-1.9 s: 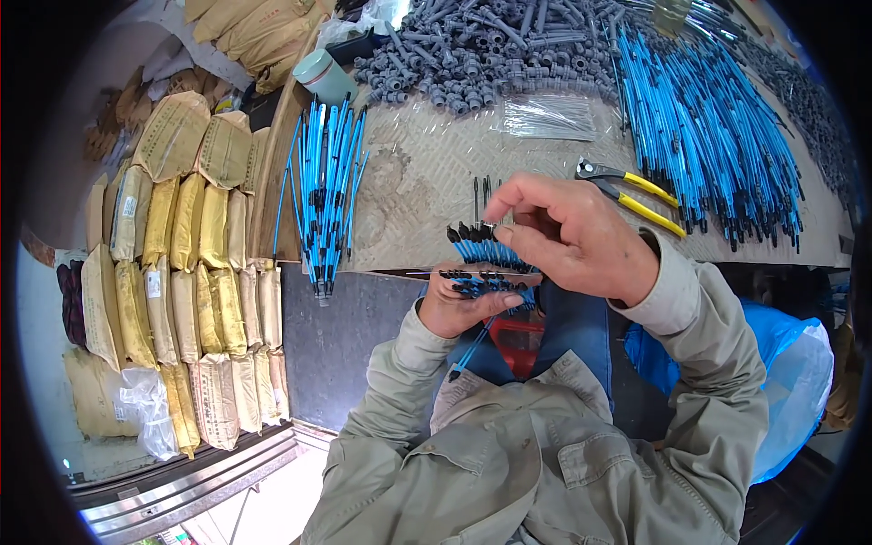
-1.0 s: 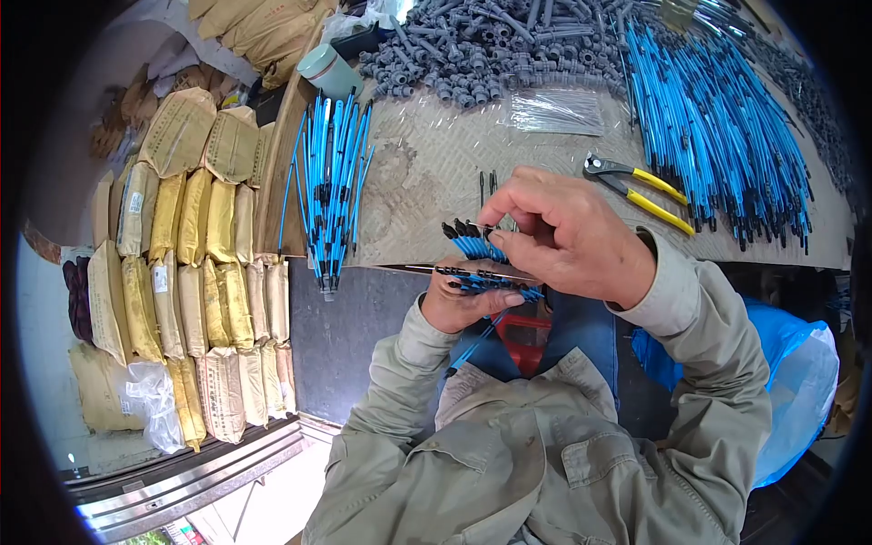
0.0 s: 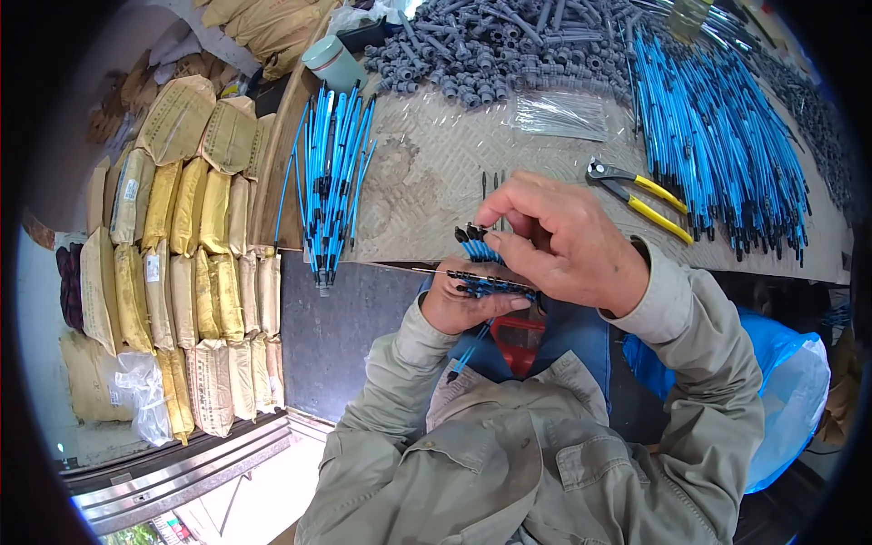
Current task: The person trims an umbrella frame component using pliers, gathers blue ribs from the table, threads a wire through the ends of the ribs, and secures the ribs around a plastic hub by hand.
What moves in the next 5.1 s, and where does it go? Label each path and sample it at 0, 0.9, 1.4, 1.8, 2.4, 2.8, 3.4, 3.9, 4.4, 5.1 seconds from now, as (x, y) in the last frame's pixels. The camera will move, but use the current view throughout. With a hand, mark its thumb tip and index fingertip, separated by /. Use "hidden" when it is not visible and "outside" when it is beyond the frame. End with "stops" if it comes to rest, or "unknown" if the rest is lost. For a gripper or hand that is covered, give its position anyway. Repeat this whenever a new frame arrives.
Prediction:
bundle of blue umbrella ribs: (490, 270) (486, 268) (503, 264) (513, 258) (509, 280) (509, 294) (511, 285) (515, 284) (515, 287) (512, 291)
thin metal wire: (488, 229) (481, 234) (506, 231) (516, 226) (530, 303) (533, 300) (521, 287) (517, 310) (517, 316) (513, 318)
left hand: (519, 307)/(529, 283) (517, 312)/(527, 289) (528, 308)/(543, 280) (531, 312)/(546, 282) (517, 335)/(542, 307) (511, 356)/(535, 304) (431, 362)/(441, 265) (496, 266)/(538, 239) stops
right hand: (501, 240)/(493, 219) (490, 243)/(482, 226) (548, 244)/(555, 233) (576, 244)/(563, 203) (528, 275)/(494, 230) (520, 260)/(496, 214) (520, 231)/(502, 182) (562, 110)/(563, 106) (579, 104)/(582, 103) (576, 103)/(578, 104)

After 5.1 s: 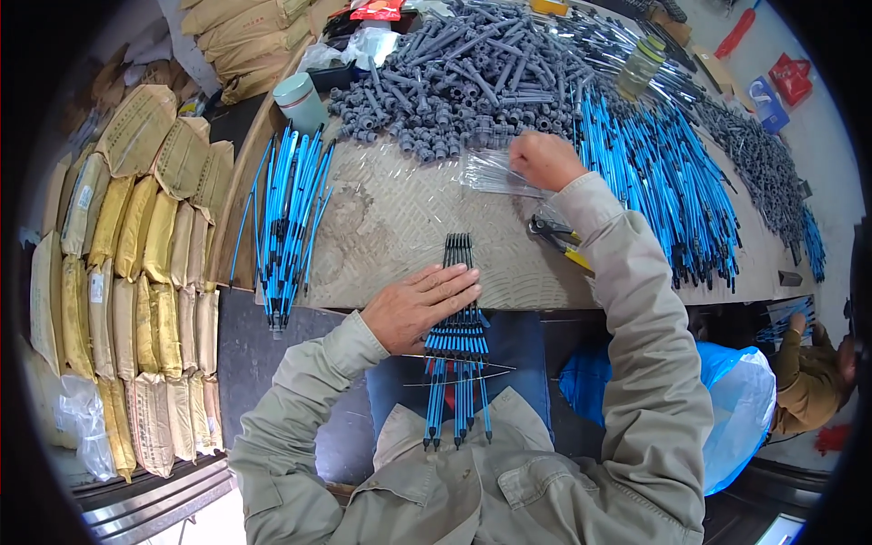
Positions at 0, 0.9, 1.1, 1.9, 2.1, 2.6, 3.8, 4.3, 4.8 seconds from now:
bundle of blue umbrella ribs: (456, 335) (457, 336) (458, 336) (462, 336) (463, 338) (457, 339) (468, 329) (545, 363) (530, 386)
thin metal wire: (458, 360) (459, 366) (463, 365) (477, 361) (479, 357) (458, 320) (482, 293) hidden hidden
thin metal wire: (496, 165) (486, 239) (483, 238) (472, 232) (461, 234) (449, 236) hidden hidden (545, 331)
right hand: (519, 159)/(521, 160) (527, 246)/(518, 238) (527, 243)/(516, 237) (495, 231)/(495, 228) (484, 233)/(486, 230) (470, 419)/(480, 388) (447, 339)/(438, 287) (544, 371)/(527, 342) (520, 372)/(508, 361)

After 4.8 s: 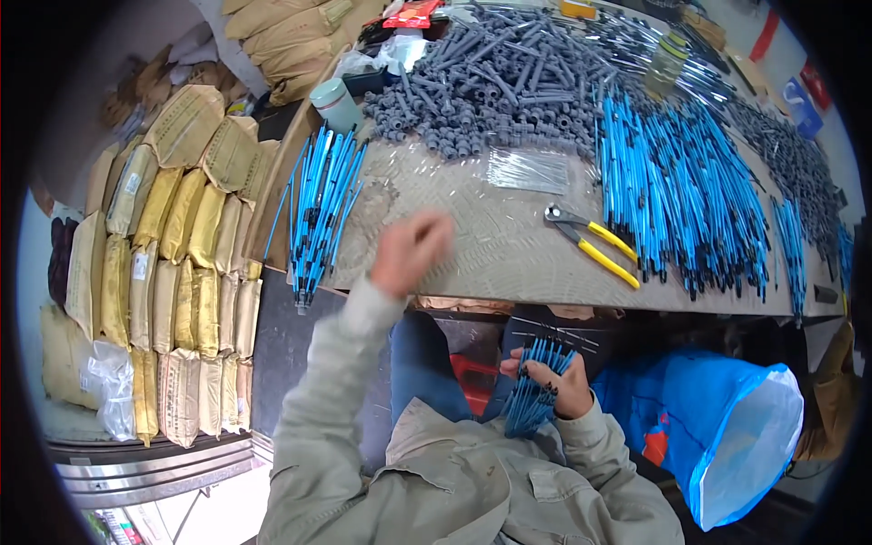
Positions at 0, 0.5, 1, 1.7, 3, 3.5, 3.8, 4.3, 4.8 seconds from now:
gray plastic hub: hidden (445, 176) (497, 329) (502, 327) (513, 327) (511, 335) (502, 335) (505, 340) (501, 347)
thin metal wire: (556, 327) (561, 338) (539, 341) (542, 340) (544, 339) (545, 345) (536, 348) (535, 349) (531, 356)
left hand: (443, 231)/(448, 232) (452, 194)/(454, 166) (489, 348)/(501, 306) (484, 344)/(506, 303) (505, 356)/(505, 313) (509, 363)/(504, 321) (503, 355)/(493, 316) (499, 356)/(500, 324) (494, 365)/(496, 332)
right hand: (527, 366)/(518, 355) (531, 369)/(520, 361) (516, 381)/(502, 373) (513, 378)/(506, 361) (514, 376)/(514, 363) (514, 380)/(515, 372) (510, 381)/(508, 371) (515, 375)/(514, 353) (512, 381)/(520, 364)

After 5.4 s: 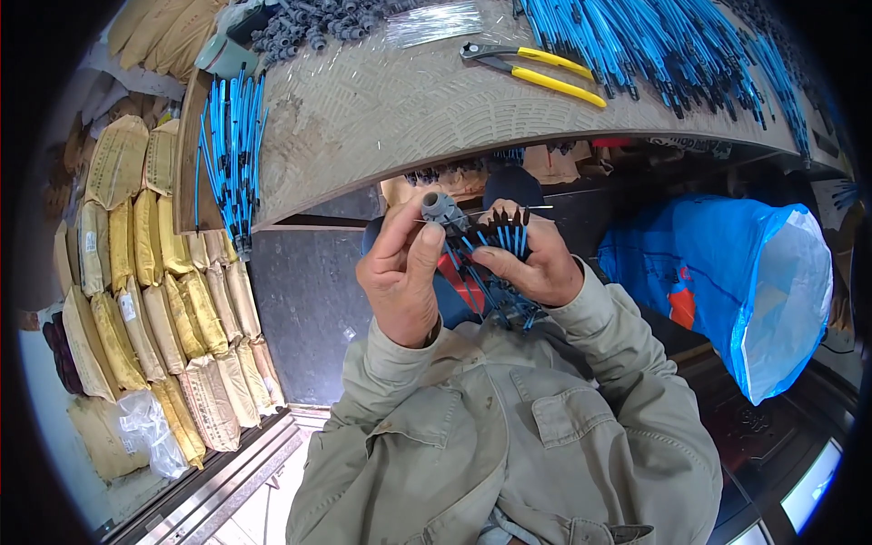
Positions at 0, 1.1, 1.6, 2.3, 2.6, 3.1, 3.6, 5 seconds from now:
bundle of blue umbrella ribs: (496, 267) (488, 269) (494, 266) (488, 272) (491, 273) (487, 274) (486, 272) (514, 270)
gray plastic hub: (441, 211) (440, 212) (446, 222) (441, 237) (445, 245) (439, 247) (436, 258) (503, 238)
thin metal wire: (490, 211) (474, 212) (485, 209) (480, 222) (488, 228) (484, 230) (474, 224) (546, 253)
left hand: (434, 231)/(424, 194) (430, 234)/(432, 197) (437, 241)/(438, 204) (433, 255)/(448, 216) (433, 263)/(450, 224) (428, 262)/(447, 231) (420, 269)/(451, 241) (482, 283)/(490, 200)
right hand: (479, 262)/(482, 241) (483, 247)/(474, 228) (475, 249)/(475, 226) (473, 263)/(478, 246) (478, 264)/(482, 236) (479, 265)/(479, 253) (473, 271)/(467, 261) (493, 286)/(520, 253)

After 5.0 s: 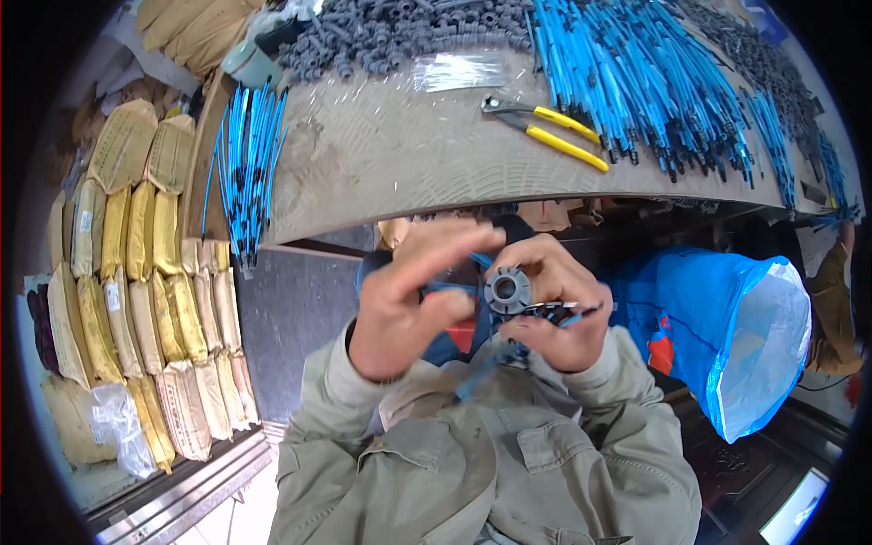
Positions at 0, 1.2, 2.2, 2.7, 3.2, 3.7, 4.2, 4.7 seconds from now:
bundle of blue umbrella ribs: (515, 320) (482, 301) (478, 302) (494, 284) (499, 281) (501, 283) (482, 282) (467, 278)
gray plastic hub: (507, 290) (445, 271) (444, 272) (455, 236) (469, 223) (473, 211) (440, 213) (408, 245)
thin metal wire: (545, 307) (479, 289) (494, 249) (500, 229) (509, 219) (510, 210) (482, 222) (452, 232)
left hand: (488, 332)/(500, 257) (452, 289)/(446, 249) (457, 291)/(448, 252) (472, 257)/(453, 223) (491, 246)/(471, 216) (492, 237)/(472, 211) (452, 235)/(450, 207) (425, 261)/(415, 227)
right hand: (495, 333)/(521, 305) (470, 306)/(478, 287) (466, 306)/(469, 279) (473, 314)/(526, 220) (504, 318)/(502, 278) (489, 383)/(466, 333) (532, 358)/(507, 327) (476, 286)/(480, 273)

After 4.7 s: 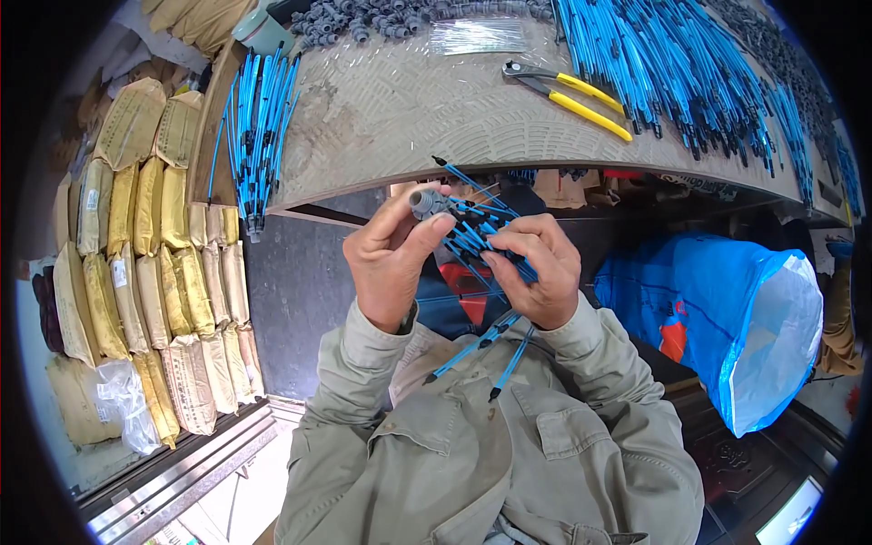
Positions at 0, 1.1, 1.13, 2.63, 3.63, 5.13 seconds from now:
bundle of blue umbrella ribs: (488, 243) (499, 259) (499, 258) (499, 261) (482, 256) (495, 283)
gray plastic hub: (428, 204) (458, 224) (458, 222) (466, 224) (430, 223) (442, 267)
thin metal wire: (474, 193) (508, 218) (507, 216) (514, 213) (460, 218) (454, 245)
left hand: (446, 222)/(436, 187) (480, 244)/(460, 201) (480, 244)/(460, 201) (484, 242)/(468, 204) (449, 240)/(446, 207) (449, 295)/(453, 241)
right hand: (496, 252)/(502, 237) (521, 235)/(530, 224) (521, 234)/(530, 224) (516, 241)/(528, 217) (494, 252)/(472, 215) (487, 286)/(497, 269)

